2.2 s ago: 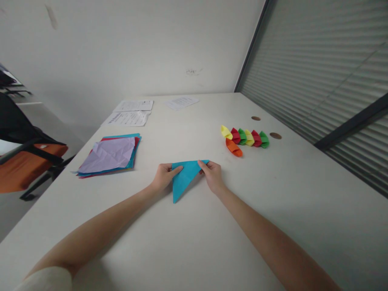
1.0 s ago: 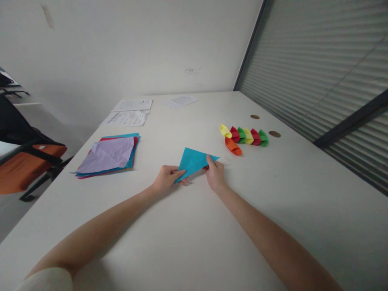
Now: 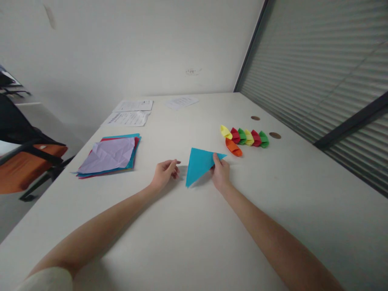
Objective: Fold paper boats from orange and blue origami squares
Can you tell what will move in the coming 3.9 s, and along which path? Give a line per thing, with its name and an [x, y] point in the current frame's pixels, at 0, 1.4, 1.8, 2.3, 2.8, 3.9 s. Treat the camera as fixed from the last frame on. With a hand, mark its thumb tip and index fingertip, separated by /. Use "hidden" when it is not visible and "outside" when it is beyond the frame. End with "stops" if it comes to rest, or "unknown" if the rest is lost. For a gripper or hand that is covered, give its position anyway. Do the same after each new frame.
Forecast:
folded blue origami paper: [200, 164] [186, 160] [191, 166] [188, 168] [190, 171] [191, 174]
left hand: [179, 161]/[182, 166] [181, 167]/[172, 155] [181, 174]/[188, 173] [186, 178]/[188, 175] [190, 185]/[190, 174] [189, 185]/[184, 190]
right hand: [213, 153]/[213, 163] [201, 163]/[197, 158] [203, 163]/[199, 161] [191, 177]/[188, 176] [193, 172]/[193, 176] [194, 167]/[196, 171]

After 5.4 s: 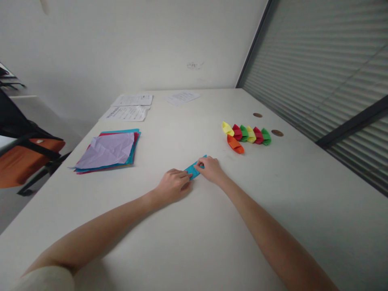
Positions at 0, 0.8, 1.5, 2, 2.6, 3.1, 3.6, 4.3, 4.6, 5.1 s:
right hand: [195, 166]/[197, 168] [195, 165]/[197, 168] [193, 171]/[201, 168] [200, 165]/[204, 166] [195, 170]/[200, 176] [193, 177]/[195, 185] [192, 173]/[194, 176] [188, 173]/[197, 177] [194, 165]/[202, 172] [205, 156]/[206, 171]

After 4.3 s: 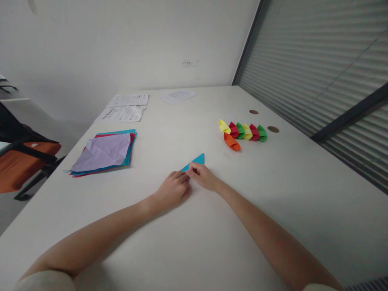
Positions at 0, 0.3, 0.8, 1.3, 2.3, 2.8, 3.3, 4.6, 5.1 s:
folded blue origami paper: [190, 165] [190, 168] [190, 168] [192, 167] [192, 168] [192, 168] [187, 156] [176, 157] [177, 156]
left hand: [189, 187]/[188, 187] [189, 187]/[189, 185] [190, 187]/[192, 183] [189, 188]/[194, 179] [188, 187]/[192, 182] [191, 185]/[195, 173] [184, 166]/[177, 155] [164, 152]/[172, 158] [170, 155]/[179, 161]
right hand: [184, 172]/[194, 176] [191, 164]/[199, 171] [201, 155]/[203, 170] [194, 169]/[196, 156] [197, 169]/[195, 158] [196, 168]/[196, 166] [195, 159]/[197, 160] [190, 164]/[189, 154] [194, 162]/[193, 152]

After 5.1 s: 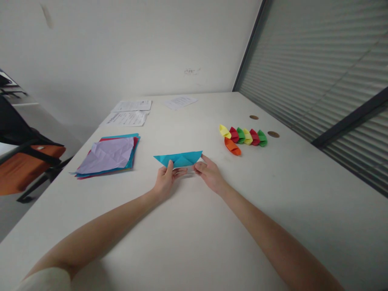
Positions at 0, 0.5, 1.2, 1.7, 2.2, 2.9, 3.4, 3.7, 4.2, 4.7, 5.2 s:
folded blue origami paper: [179, 159] [186, 163] [190, 167] [191, 167] [191, 166] [188, 164] stops
left hand: [172, 159]/[180, 164] [180, 166]/[186, 169] [189, 174]/[187, 181] [189, 175]/[188, 181] [186, 172]/[185, 180] [184, 169]/[183, 178] [184, 170]/[183, 179] [184, 170]/[183, 179] [184, 170]/[183, 181] [187, 171]/[185, 183] [188, 173]/[187, 180]
right hand: [195, 165]/[194, 156] [191, 168]/[193, 176] [187, 174]/[189, 181] [189, 172]/[192, 180] [191, 169]/[190, 180] [192, 167]/[191, 179] [197, 162]/[191, 179] [200, 160]/[192, 179] [202, 159]/[192, 178] [196, 163]/[192, 180] [198, 161]/[193, 180]

